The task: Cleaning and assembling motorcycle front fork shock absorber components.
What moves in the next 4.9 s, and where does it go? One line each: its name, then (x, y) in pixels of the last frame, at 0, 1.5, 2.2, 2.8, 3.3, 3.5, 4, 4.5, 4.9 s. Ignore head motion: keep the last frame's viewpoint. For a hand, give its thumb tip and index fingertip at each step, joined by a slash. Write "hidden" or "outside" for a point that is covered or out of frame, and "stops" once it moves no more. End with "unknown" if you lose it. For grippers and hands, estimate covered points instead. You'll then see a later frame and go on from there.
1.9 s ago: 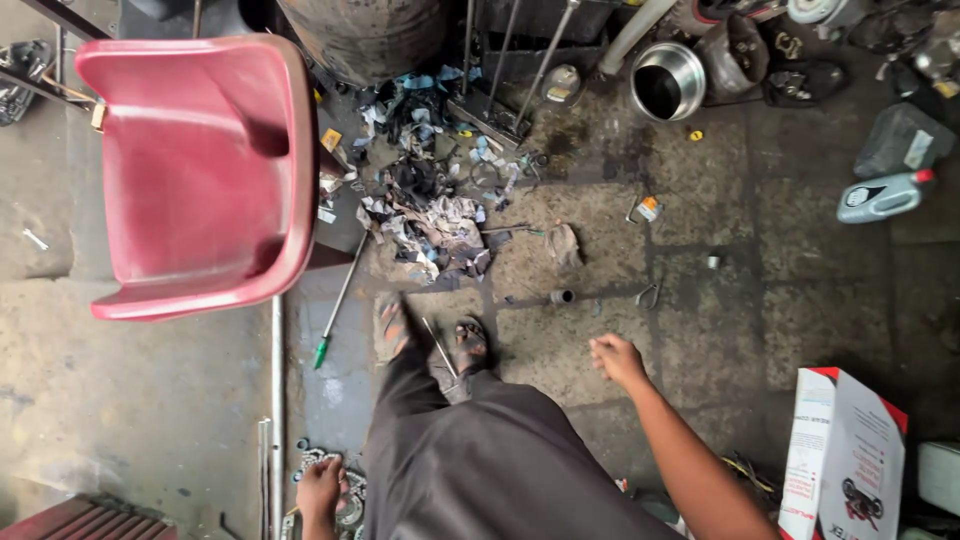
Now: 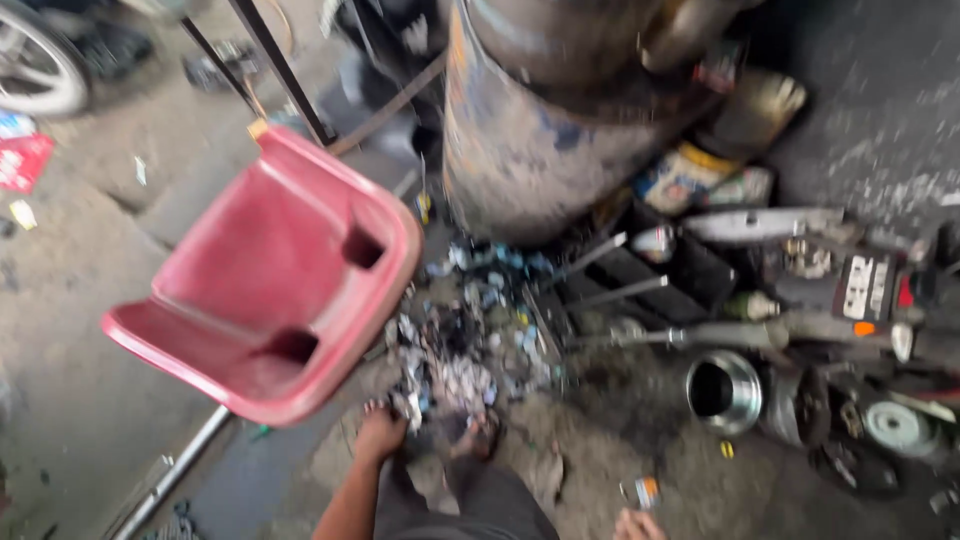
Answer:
dark cloth rag: hidden (402, 351) (415, 525) (385, 520) outside outside outside outside outside
left hand: (404, 417)/(394, 411) (395, 367)/(396, 360) (409, 510)/(397, 496) (358, 507)/(349, 519) outside outside outside outside outside
right hand: (619, 519)/(618, 517) outside outside/(445, 535) outside outside/(461, 528) outside outside outside outside

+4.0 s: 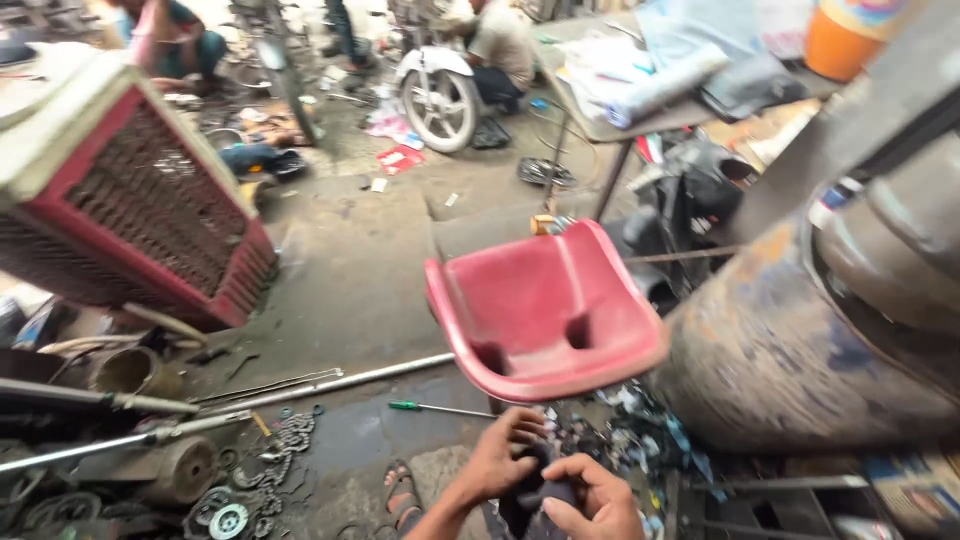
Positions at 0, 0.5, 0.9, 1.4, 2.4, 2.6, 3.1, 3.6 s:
dark cloth rag: (537, 483) (428, 410) (333, 447) (270, 426) (336, 423) (329, 448) (535, 474) hidden
chrome fork tube: (98, 447) (98, 447) (98, 447) (98, 447) (98, 447) (98, 447) (213, 507) (167, 516)
left hand: (531, 461)/(540, 422) (434, 405)/(447, 370) (341, 425)/(330, 400) (293, 460)/(320, 407) (269, 456)/(318, 417) (244, 485)/(291, 448) outside outside
right hand: (554, 497)/(555, 471) (429, 482)/(441, 390) (332, 489)/(355, 410) (269, 455)/(245, 398) (348, 419)/(312, 408) (362, 437)/(330, 442) (543, 438)/(530, 441) unknown

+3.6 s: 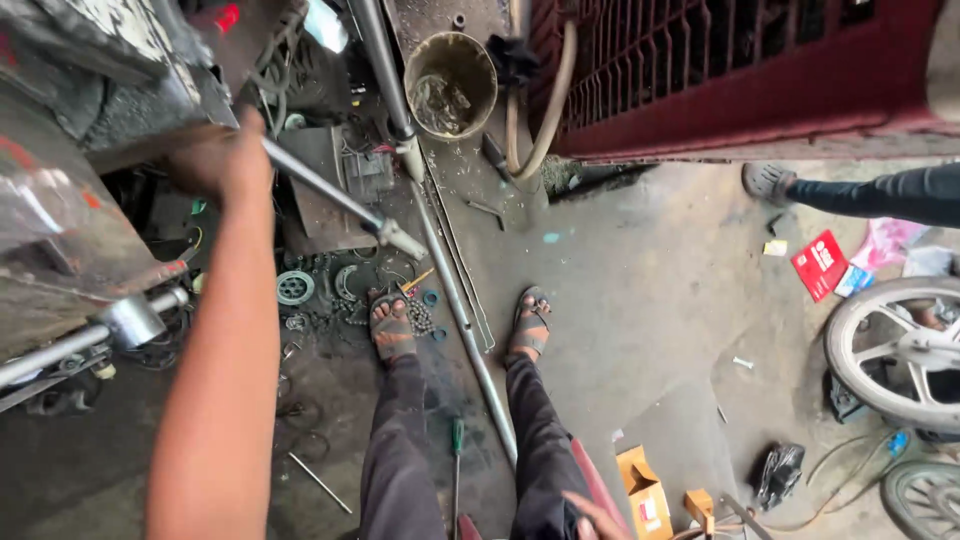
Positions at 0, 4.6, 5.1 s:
dark cloth rag: hidden (445, 433) (464, 509)

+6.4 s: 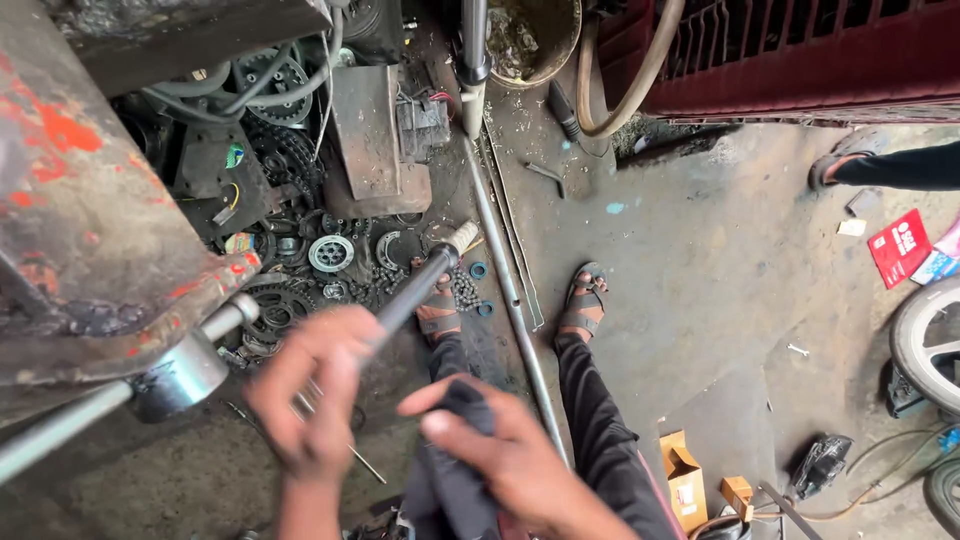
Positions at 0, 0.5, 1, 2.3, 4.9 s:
dark cloth rag: (450, 465) (567, 445) (588, 448) (591, 455) (551, 453)
chrome fork tube: (405, 301) (373, 131) (371, 106) (410, 98) (410, 98)
left hand: (340, 347)/(353, 346) (260, 22)/(260, 26) outside unknown
right hand: (434, 417)/(419, 411) (563, 402)/(552, 397) (591, 407)/(588, 398) (596, 432)/(593, 426) (551, 428)/(549, 433)

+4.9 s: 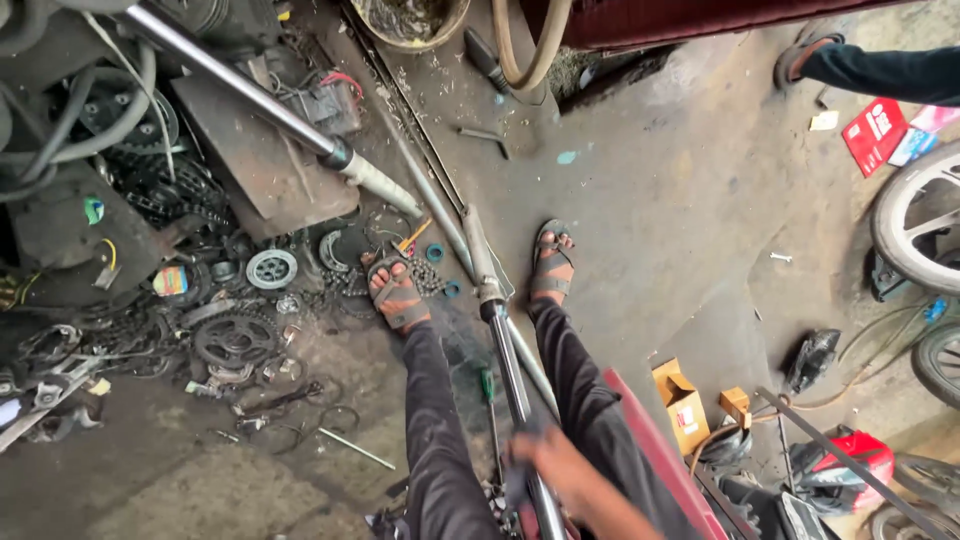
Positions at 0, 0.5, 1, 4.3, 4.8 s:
dark cloth rag: (519, 468) (483, 354) (486, 331) (487, 325) (494, 326)
right hand: (514, 444)/(517, 443) (475, 344)/(488, 352) (472, 322)/(478, 329) (478, 318)/(501, 319) (489, 291)/(488, 303)

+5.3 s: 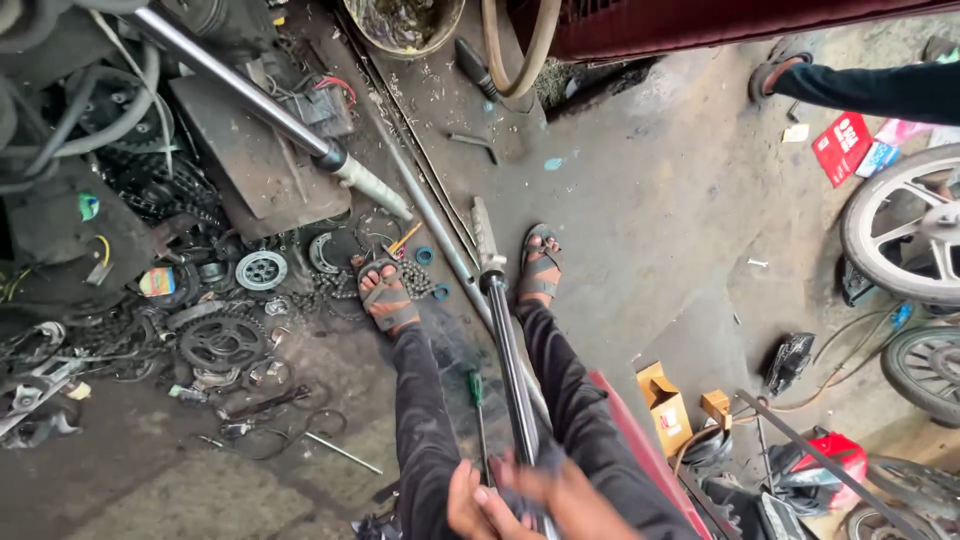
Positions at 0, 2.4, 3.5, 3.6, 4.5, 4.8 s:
dark cloth rag: (537, 462) (501, 372) (502, 316) (525, 355) (524, 464) (524, 503)
chrome fork tube: (513, 368) (519, 372) (546, 376) (549, 377) (573, 394) (567, 380)
left hand: (477, 495)/(465, 473) (533, 456)/(547, 457) unknown
right hand: (508, 454)/(506, 445) (528, 325)/(490, 343) (513, 272)/(510, 297) (527, 319)/(527, 337) (617, 486)/(614, 470) (593, 489)/(597, 472)

